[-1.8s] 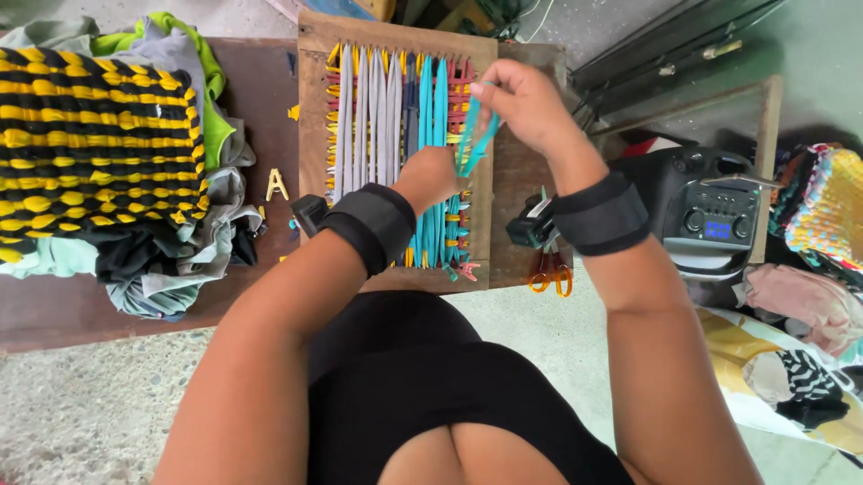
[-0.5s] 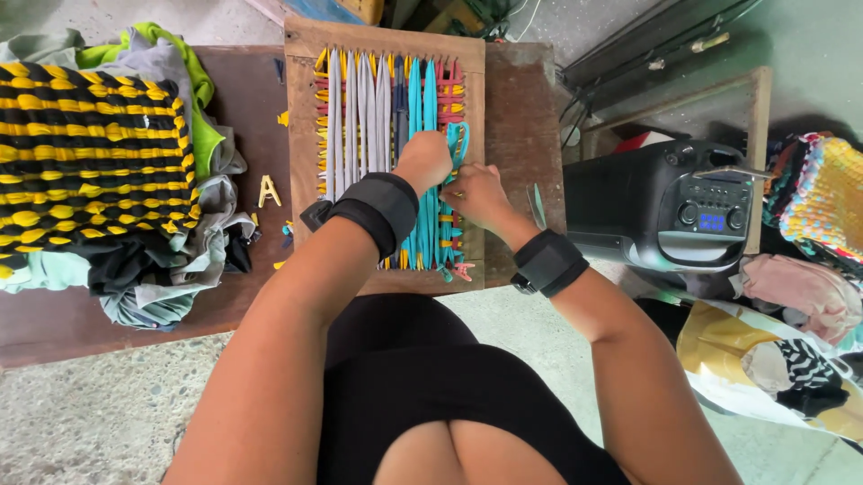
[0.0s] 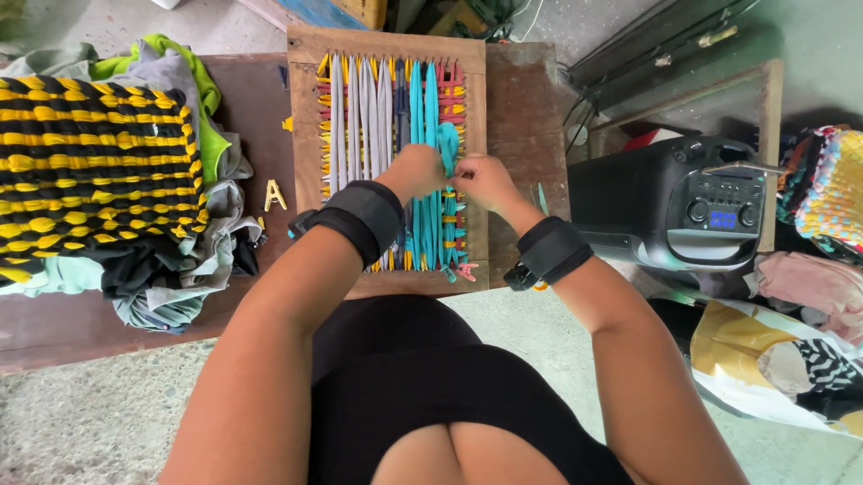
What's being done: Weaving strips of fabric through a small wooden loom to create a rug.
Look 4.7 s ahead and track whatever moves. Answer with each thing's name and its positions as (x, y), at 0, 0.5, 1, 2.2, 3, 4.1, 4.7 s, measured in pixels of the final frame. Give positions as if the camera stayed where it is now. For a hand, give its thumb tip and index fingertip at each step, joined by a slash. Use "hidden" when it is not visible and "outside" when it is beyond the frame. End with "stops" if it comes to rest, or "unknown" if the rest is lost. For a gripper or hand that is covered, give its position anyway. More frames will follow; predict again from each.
turquoise fabric strip: (448, 148) (463, 175) (472, 175) (467, 181) (454, 163) (451, 199) (450, 197)
left hand: (444, 176)/(438, 171) (438, 191)/(444, 184) (475, 182)/(473, 179) (460, 188)/(460, 178) (441, 194)/(444, 176) (454, 223)/(444, 206) (442, 218)/(437, 200)
right hand: (451, 184)/(457, 179) (451, 214)/(456, 199) (474, 194)/(475, 157) (476, 167)/(476, 159) (465, 134)/(456, 126) (447, 184)/(445, 168) (446, 177)/(448, 169)

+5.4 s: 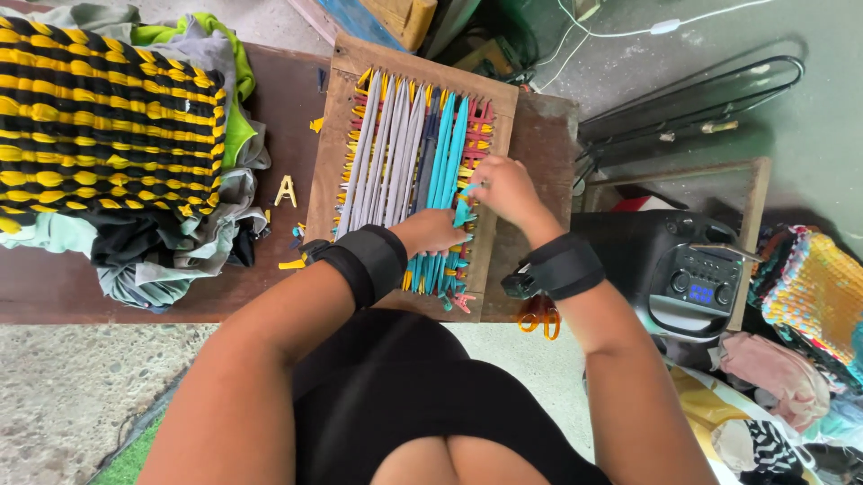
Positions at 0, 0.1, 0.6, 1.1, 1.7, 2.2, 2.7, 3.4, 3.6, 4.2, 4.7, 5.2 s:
turquoise fabric strip: (465, 209) (467, 193) (465, 189) (476, 180) (478, 184) (473, 176) (462, 175) (458, 198) (453, 205) (452, 212) (464, 164) (464, 152)
left hand: (465, 235)/(453, 236) (454, 234)/(447, 218) (443, 273)/(454, 256) (447, 265)/(448, 259) (453, 167)/(452, 169) (454, 201)/(456, 171) (461, 188)/(444, 177) (439, 209)/(434, 208) (435, 216)/(434, 213) (430, 221)/(438, 206) (439, 218)/(443, 206) (449, 258)/(459, 242)
right hand: (475, 197)/(478, 186) (477, 174)/(484, 170) (475, 175)/(479, 173) (473, 161)/(484, 149) (487, 158)/(486, 171) (492, 171)/(485, 161) (466, 159)/(463, 154) (462, 180)/(461, 176) (457, 187)/(458, 180) (457, 182)/(459, 176) (473, 140)/(476, 138) (483, 99)/(478, 97)

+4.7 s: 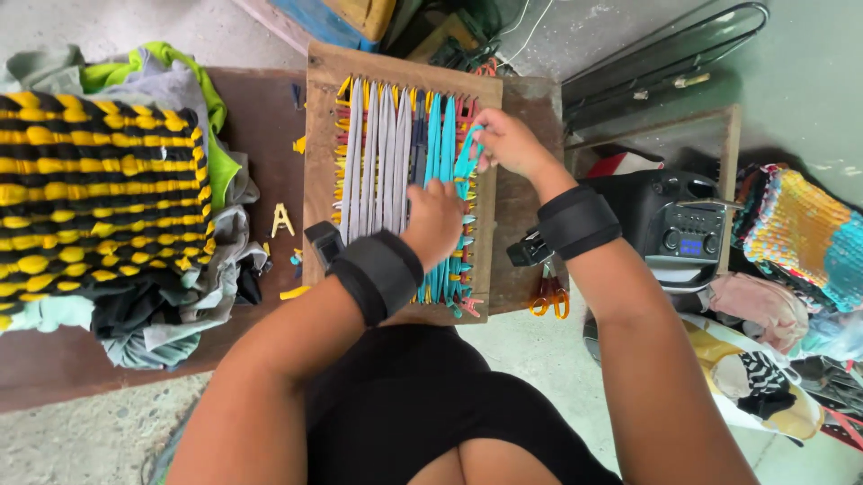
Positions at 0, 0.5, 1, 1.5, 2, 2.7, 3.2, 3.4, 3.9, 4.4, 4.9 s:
turquoise fabric strip: (465, 162) (464, 151) (466, 142) (476, 163) (476, 158) (471, 157) (457, 152) (462, 153) (477, 163) (483, 174) (463, 158)
left hand: (450, 223)/(451, 208) (465, 258)/(470, 240) (461, 264)/(473, 231) (466, 190)/(453, 167) (461, 181)/(449, 169) (459, 184)/(445, 173) (468, 172)/(451, 167) (469, 170)/(453, 162) (500, 111)/(488, 121) (515, 141)/(502, 114) (452, 177)/(449, 166)
right hand: (472, 137)/(474, 134) (477, 93)/(472, 93) (478, 68)/(483, 63) (486, 147)/(484, 144) (496, 126)/(496, 118) (486, 129)/(483, 118) (471, 181)/(472, 172) (469, 185)/(470, 179) (470, 184)/(464, 183) (506, 140)/(498, 140) (481, 143)/(480, 132)

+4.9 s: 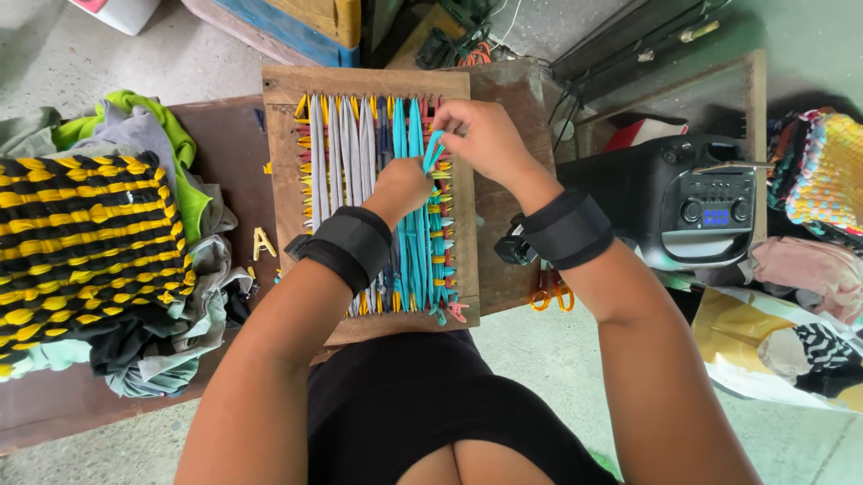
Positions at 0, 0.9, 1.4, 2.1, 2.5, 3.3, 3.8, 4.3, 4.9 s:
turquoise fabric strip: (433, 155) (435, 188) (434, 191) (434, 149) (435, 136) (440, 136) (441, 143) (440, 165) (448, 168)
left hand: (430, 175)/(429, 164) (434, 208)/(427, 179) (429, 233)/(429, 213) (443, 241)/(444, 221) (440, 236)/(443, 231) (441, 233)/(444, 228) (435, 166)/(419, 164) (416, 152)/(418, 149) (430, 163)/(431, 151)
right hand: (440, 138)/(437, 128) (435, 176)/(429, 162) (431, 168)/(431, 159) (430, 133)/(433, 129) (430, 76)/(434, 70) (439, 96)/(440, 102) (434, 110)/(443, 126) (441, 183)/(444, 173) (452, 156)/(449, 155)

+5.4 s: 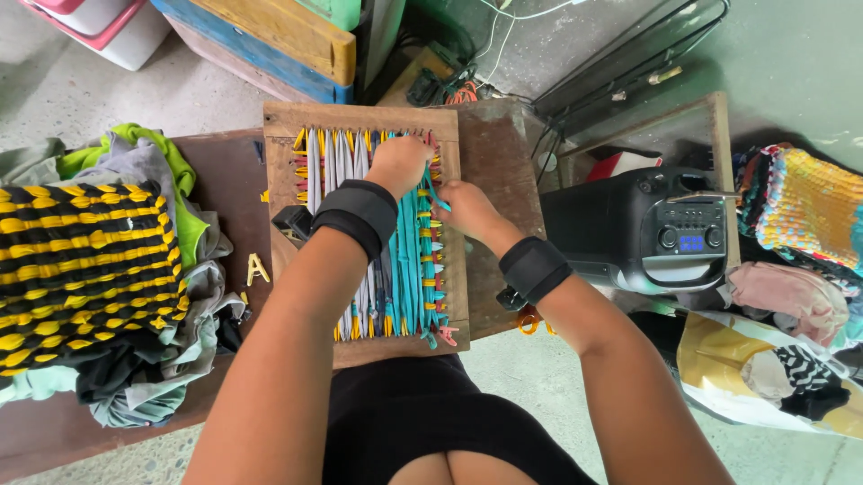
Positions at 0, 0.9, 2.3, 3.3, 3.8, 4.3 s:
turquoise fabric strip: (434, 193) (437, 170) (432, 190) (432, 169) (423, 157) (421, 159)
left hand: (421, 159)/(421, 161) (426, 189)/(423, 176) (423, 215)/(421, 178) (416, 176)/(426, 145) (414, 173)/(422, 151) (413, 171)/(420, 161)
right hand: (435, 209)/(443, 204) (445, 149)/(442, 141) (429, 164)/(431, 158) (438, 159)/(440, 156) (430, 144)/(425, 140) (423, 142)/(426, 134)

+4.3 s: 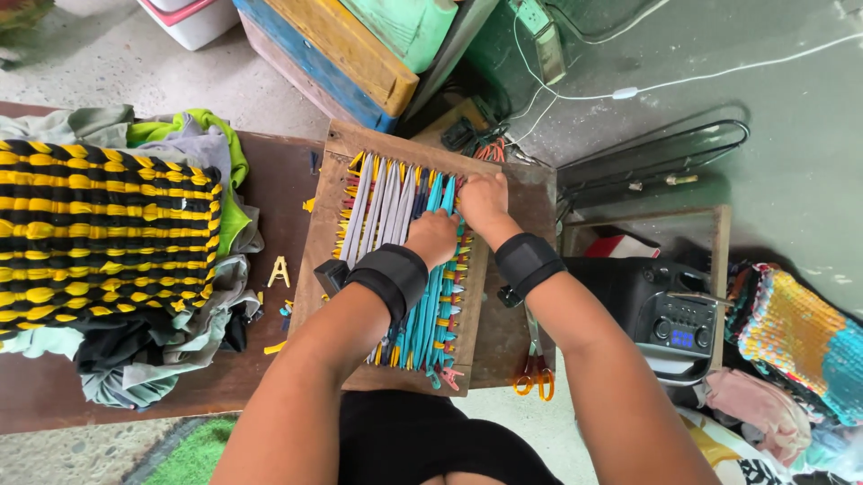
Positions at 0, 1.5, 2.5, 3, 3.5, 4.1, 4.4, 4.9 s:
turquoise fabric strip: (457, 222) (461, 215) (478, 269) stops
left hand: (448, 232)/(455, 224) (443, 232)/(451, 210) (434, 243)/(449, 238) (434, 244)/(434, 245) (447, 239)/(441, 240) (463, 252)/(454, 262) (456, 257)/(451, 265) (454, 277)/(448, 291)
right hand: (461, 207)/(465, 200) (466, 170)/(468, 167) (468, 242)/(480, 206) (477, 248)/(479, 236) (481, 250)/(478, 241) (483, 262)/(474, 245) (490, 270)/(484, 254) (473, 289)/(467, 281)

